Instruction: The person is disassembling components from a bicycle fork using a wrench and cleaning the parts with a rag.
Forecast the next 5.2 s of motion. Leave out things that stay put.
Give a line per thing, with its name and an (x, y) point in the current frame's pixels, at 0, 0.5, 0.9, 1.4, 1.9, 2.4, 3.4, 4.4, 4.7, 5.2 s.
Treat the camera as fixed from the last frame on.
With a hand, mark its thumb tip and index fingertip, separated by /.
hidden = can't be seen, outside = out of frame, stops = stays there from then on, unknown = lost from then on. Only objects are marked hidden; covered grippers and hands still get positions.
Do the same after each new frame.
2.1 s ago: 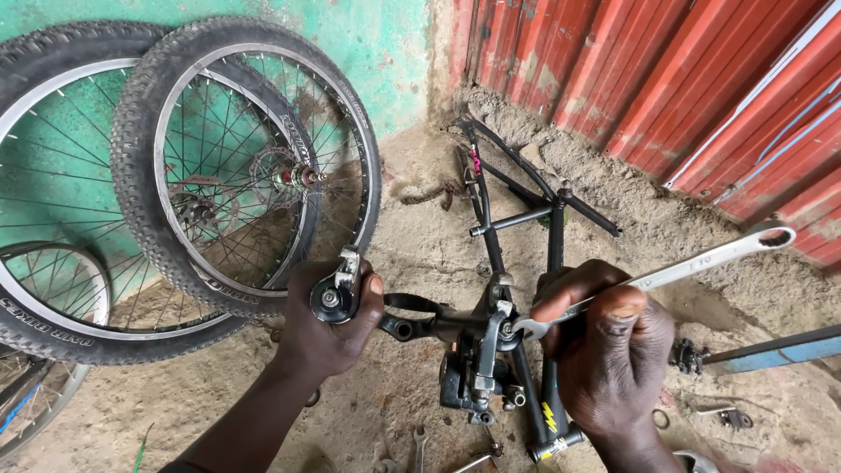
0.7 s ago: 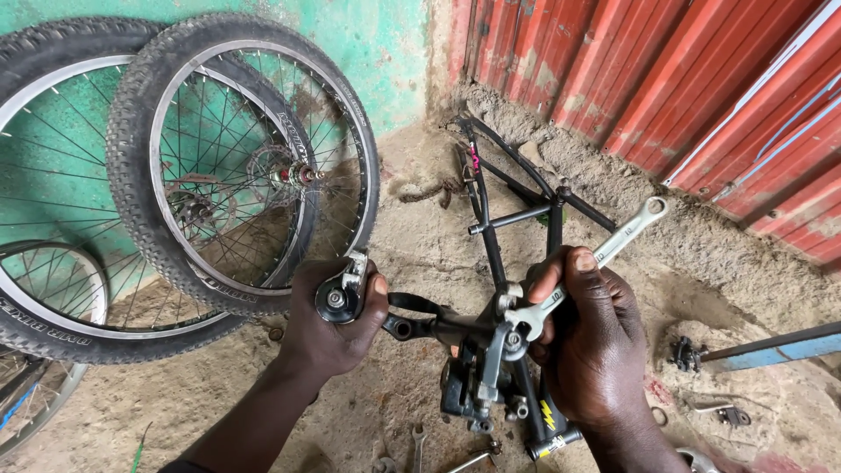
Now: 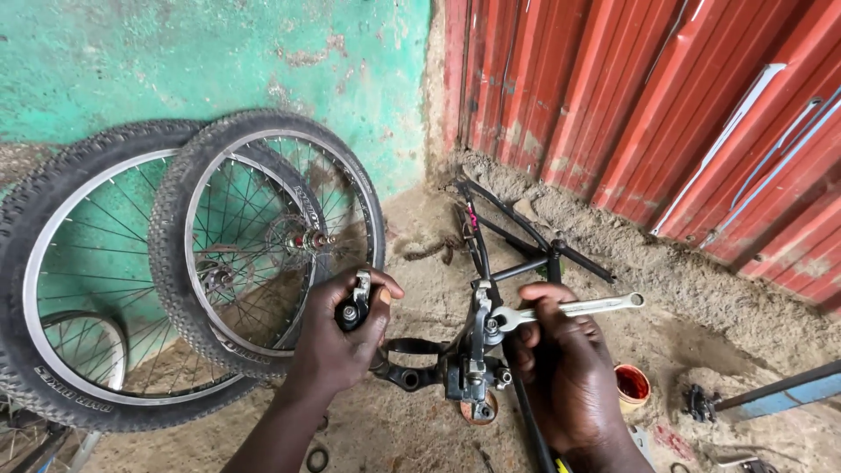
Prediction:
silver combination wrench: (568, 310) (564, 314) (533, 327) (570, 305) (533, 351) (563, 305) (551, 351) (580, 312) (578, 338) (556, 283)
black bicycle suspension fork with brake caliper: (423, 355) (421, 354) (410, 339) (420, 350) (413, 339) (417, 346) (416, 342) (418, 342) (407, 337) (413, 344)
left hand: (387, 305)/(393, 295) (388, 301)/(398, 289) (369, 282)/(377, 266) (386, 294)/(397, 281) (373, 285)/(381, 266) (384, 292)/(392, 276) (379, 288)/(386, 272) (390, 284)/(395, 267) (368, 280)/(375, 264) (383, 288)/(391, 275)
right hand: (546, 305)/(527, 297) (548, 308)/(524, 310) (539, 329)/(503, 308) (593, 287)/(560, 305) (532, 343)/(488, 316) (595, 285)/(546, 303) (556, 340)/(498, 327) (579, 294)/(519, 313) (570, 319)/(526, 311) (560, 264)/(521, 277)

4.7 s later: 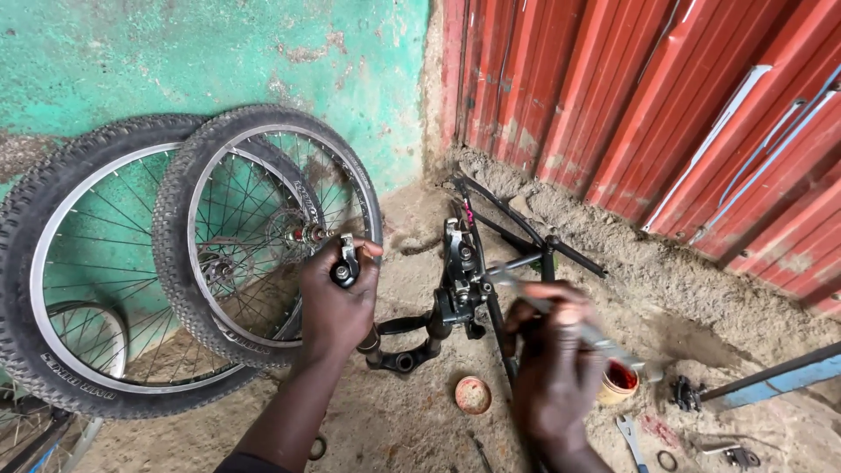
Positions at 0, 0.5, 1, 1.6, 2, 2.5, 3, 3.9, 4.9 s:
silver combination wrench: (576, 326) (556, 276) (549, 308) (554, 277) (545, 295) (549, 286) (545, 293) (547, 285) (523, 285)
left hand: (373, 270)/(380, 255) (387, 279)/(395, 265) (384, 272)/(387, 250) (391, 272)/(398, 260) (374, 276)/(368, 251) (377, 276)/(384, 263) (378, 276)/(367, 246) (377, 274)/(385, 255) (369, 261)/(356, 228)
right hand: (569, 307)/(526, 300) (560, 257)/(522, 269) (547, 296)/(507, 287) (565, 260)/(530, 276) (541, 278)/(505, 290) (561, 274)/(520, 282) (550, 281)/(503, 291) (556, 275)/(518, 277) (602, 290)/(580, 348)

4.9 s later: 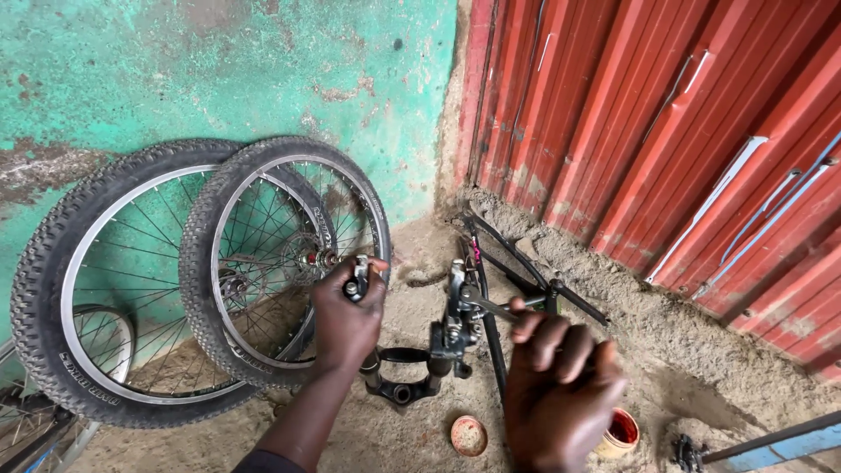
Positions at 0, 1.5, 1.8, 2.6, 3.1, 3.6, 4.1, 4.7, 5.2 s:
silver combination wrench: (526, 323) (505, 311) (499, 335) (490, 362) (508, 375) (513, 402) (499, 368) (477, 371) (500, 370)
black bicycle suspension fork with brake caliper: (410, 356) (392, 353) (381, 354) (407, 360) (407, 361) (406, 365) (426, 336) (394, 308) (414, 302)
left hand: (379, 290)/(369, 258) (354, 287)/(365, 274) (353, 285)/(363, 279) (374, 292)/(358, 271) (381, 293)/(368, 272) (389, 298)/(405, 285) (424, 311)/(415, 302) (449, 342)/(420, 320) (465, 357)/(439, 335)
right hand: (599, 333)/(578, 386) (553, 305)/(524, 308) (533, 338)/(507, 326) (487, 360)/(482, 351) (506, 354)/(495, 365) (508, 392)/(502, 408) (499, 361)/(475, 353) (481, 362)/(461, 357) (496, 357)/(469, 364)

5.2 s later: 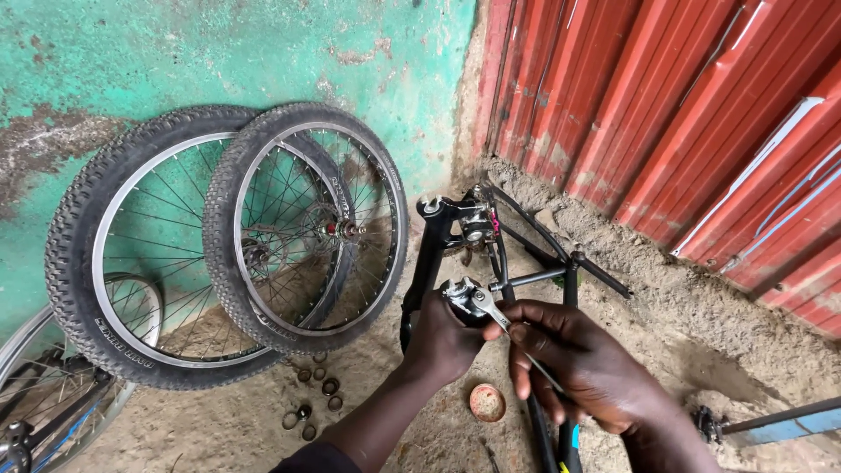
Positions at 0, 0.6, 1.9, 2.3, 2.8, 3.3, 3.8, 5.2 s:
silver combination wrench: (519, 343) (529, 310) (531, 284) (533, 270) (517, 265) (500, 285) (506, 307) (513, 275)
black bicycle suspension fork with brake caliper: (428, 276) (416, 290) (385, 294) (375, 301) (372, 301) (369, 299) (375, 291) (369, 301)
left hand: (480, 330)/(454, 309) (507, 329)/(520, 306) (479, 287)/(468, 288) (465, 275)/(455, 278) (456, 292)/(447, 279) (462, 283)/(454, 275) (458, 282)/(413, 268) (463, 289)/(456, 282)
right hand: (515, 330)/(487, 336) (487, 317)/(483, 306) (512, 289)/(529, 271) (504, 298)/(508, 249) (537, 251)/(508, 261) (518, 278)/(489, 286) (520, 315)/(487, 311) (540, 262)/(506, 281)

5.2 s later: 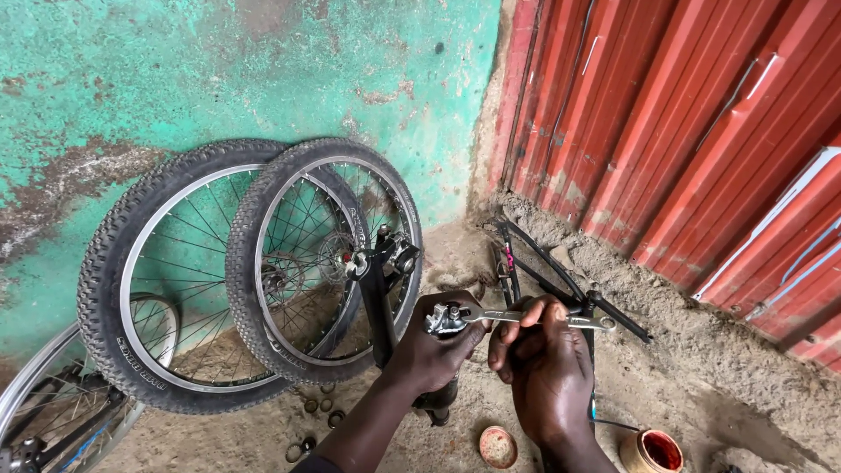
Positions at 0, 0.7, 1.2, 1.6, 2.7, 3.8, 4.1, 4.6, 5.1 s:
silver combination wrench: (536, 318) (531, 335) (527, 357) (533, 347) (520, 337) (529, 335) (526, 334) (523, 322) (521, 344)
black bicycle suspension fork with brake caliper: (392, 335) (384, 359) (385, 358) (388, 363) (383, 350) (388, 363) (390, 359) (376, 363) (395, 347)
left hand: (485, 328)/(477, 321) (492, 338)/(497, 317) (484, 352)/(492, 336) (500, 342)/(503, 338) (477, 308)/(479, 290) (488, 345)/(492, 338) (485, 328)/(494, 304) (467, 297)/(477, 283) (486, 354)/(499, 354)
right hand: (564, 306)/(529, 323) (540, 330)/(504, 341) (559, 390)/(504, 341) (530, 363)/(517, 350) (530, 348)/(503, 340) (522, 347)/(514, 329) (523, 342)/(514, 326) (529, 344)/(522, 320) (529, 352)/(517, 352)

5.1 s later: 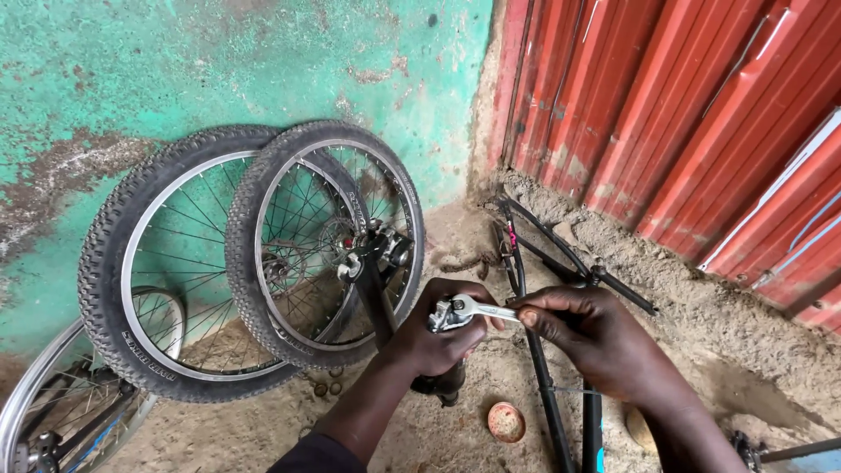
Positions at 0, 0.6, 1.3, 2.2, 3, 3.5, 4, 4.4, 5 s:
silver combination wrench: (519, 317) (542, 318) (554, 327) (528, 309) (494, 316) (547, 273) (533, 276) (580, 287) (585, 296)
black bicycle suspension fork with brake caliper: (392, 326) (407, 328) (423, 321) (402, 327) (388, 320) (394, 337) (444, 335) (489, 352) (487, 376)
left hand: (484, 328)/(498, 328) (504, 340)/(498, 302) (524, 369)/(521, 334) (486, 317)/(497, 301) (468, 296)/(475, 277) (505, 298)/(507, 279) (520, 359)/(516, 324) (479, 317)/(443, 289) (460, 315)/(442, 339)
right hand: (527, 325)/(516, 325) (556, 325)/(543, 312) (559, 326)/(557, 317) (522, 313)/(528, 315) (494, 327)/(497, 318) (512, 289)/(507, 286) (516, 277)/(523, 283) (545, 266)/(535, 284) (552, 276)/(546, 299)

